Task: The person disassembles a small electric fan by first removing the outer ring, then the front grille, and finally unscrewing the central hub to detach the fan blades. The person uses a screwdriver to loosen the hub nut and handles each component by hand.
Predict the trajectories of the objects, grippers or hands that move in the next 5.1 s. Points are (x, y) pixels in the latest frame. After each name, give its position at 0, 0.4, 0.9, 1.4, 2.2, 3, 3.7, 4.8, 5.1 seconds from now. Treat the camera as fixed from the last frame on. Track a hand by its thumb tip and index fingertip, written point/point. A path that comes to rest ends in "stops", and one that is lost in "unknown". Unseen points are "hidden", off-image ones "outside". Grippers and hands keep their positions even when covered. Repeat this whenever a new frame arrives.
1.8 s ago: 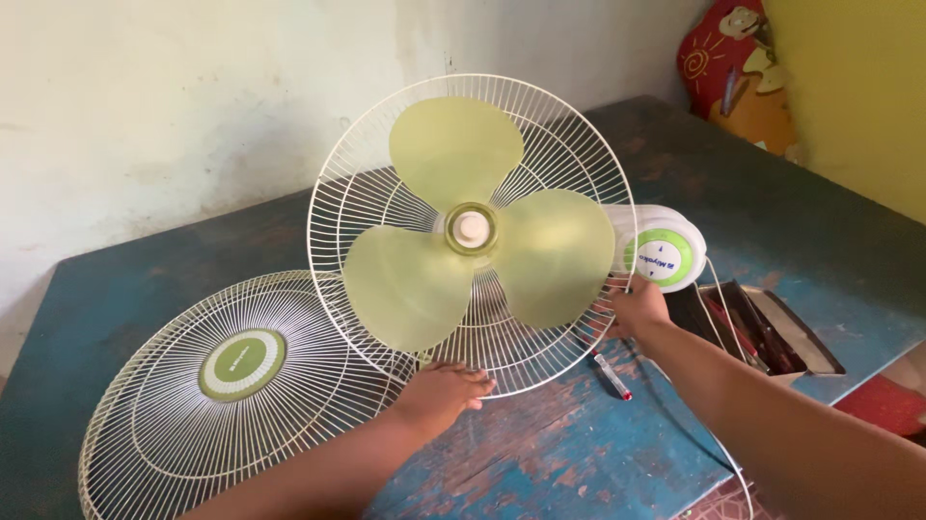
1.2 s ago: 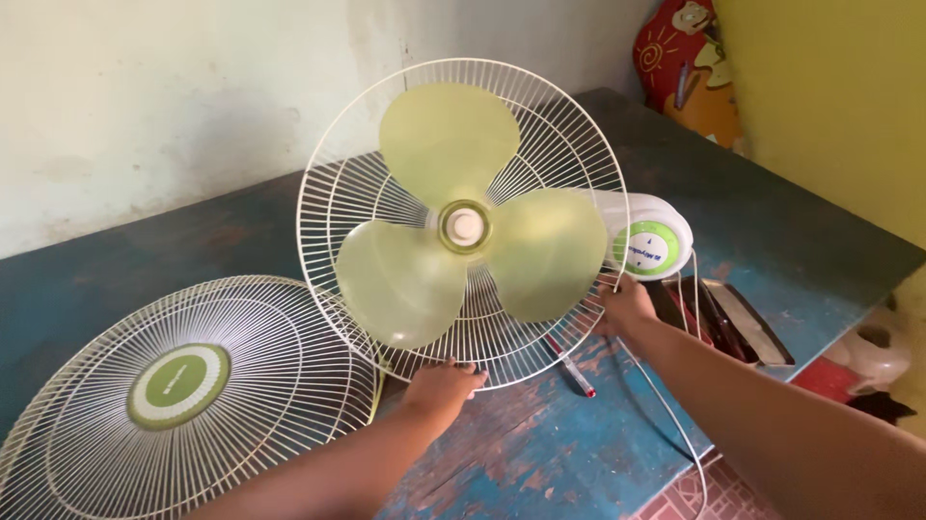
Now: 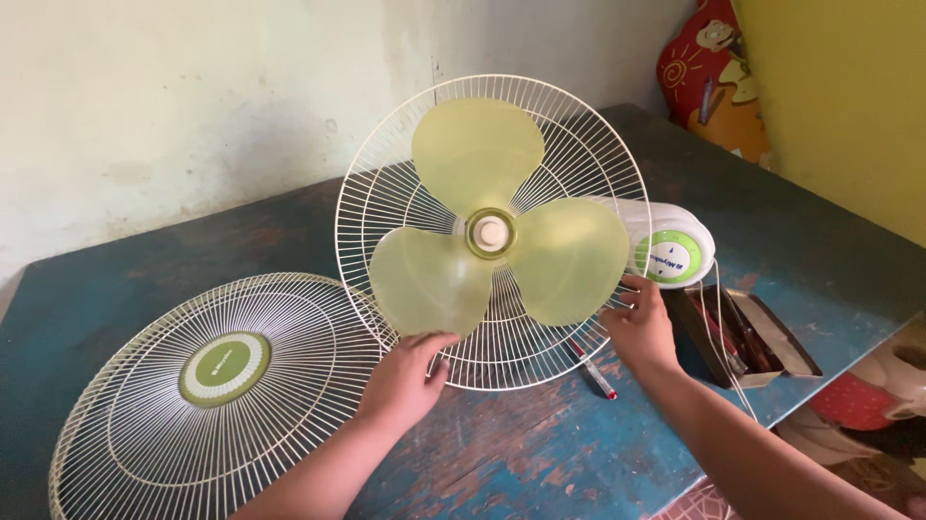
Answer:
green three-blade fan propeller: (489, 228) (489, 228) (467, 228) (464, 230) (474, 230) (481, 228) stops
left hand: (447, 363)/(454, 335) (426, 300)/(430, 269) (429, 291)/(428, 243) (423, 293)/(424, 243) (406, 286)/(411, 232) (438, 280)/(433, 224) (484, 266)/(462, 237) (475, 262)/(470, 228) (477, 262)/(469, 230)
right hand: (604, 313)/(626, 281) (541, 279)/(547, 252) (497, 256)/(501, 225) (491, 263)/(498, 230) (488, 253)/(499, 229) (487, 251)/(506, 232) (484, 253)/(509, 241) (478, 248)/(508, 247) (477, 248)/(506, 244)

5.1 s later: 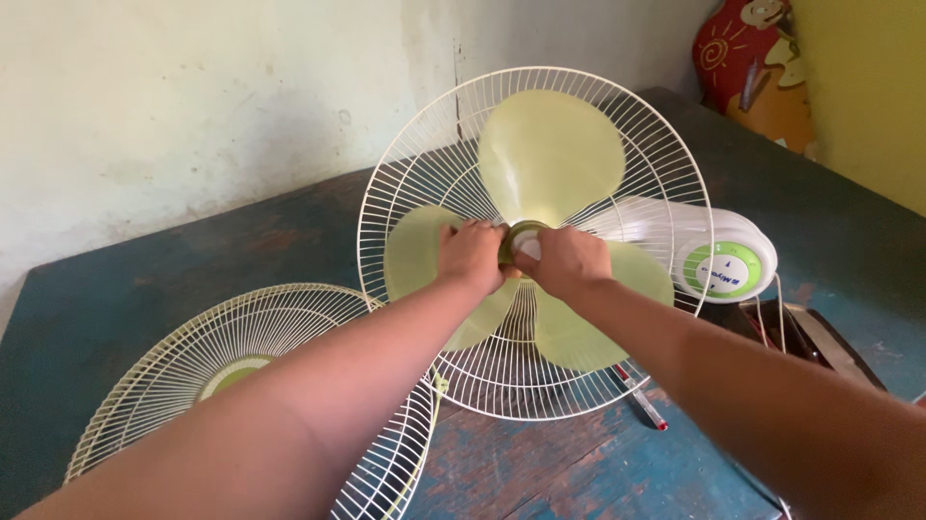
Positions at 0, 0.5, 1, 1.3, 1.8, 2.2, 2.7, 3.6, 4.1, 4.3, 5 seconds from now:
left hand: (513, 276)/(503, 239) (515, 274)/(500, 244) (514, 277)/(499, 239) (516, 277)/(500, 239) (517, 274)/(498, 243) (515, 282)/(499, 242) (503, 246)/(508, 234) (494, 247)/(504, 218) (508, 261)/(496, 230) (508, 264)/(493, 231) (507, 272)/(521, 210)
right hand: (514, 261)/(545, 256) (512, 250)/(547, 262) (518, 261)/(545, 261) (522, 264)/(532, 233) (526, 261)/(528, 243) (535, 267)/(529, 238) (521, 264)/(537, 230) (516, 256)/(548, 251) (515, 251)/(555, 261) (514, 256)/(553, 258) (536, 267)/(530, 244)

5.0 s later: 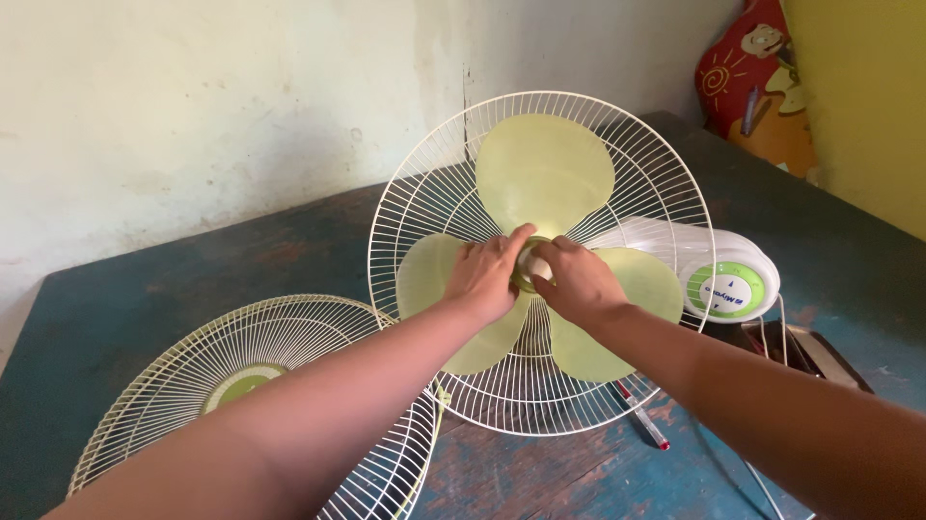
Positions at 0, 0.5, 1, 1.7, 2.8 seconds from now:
right hand: (541, 284)/(535, 261) (534, 279)/(545, 261) (533, 278)/(552, 260) stops

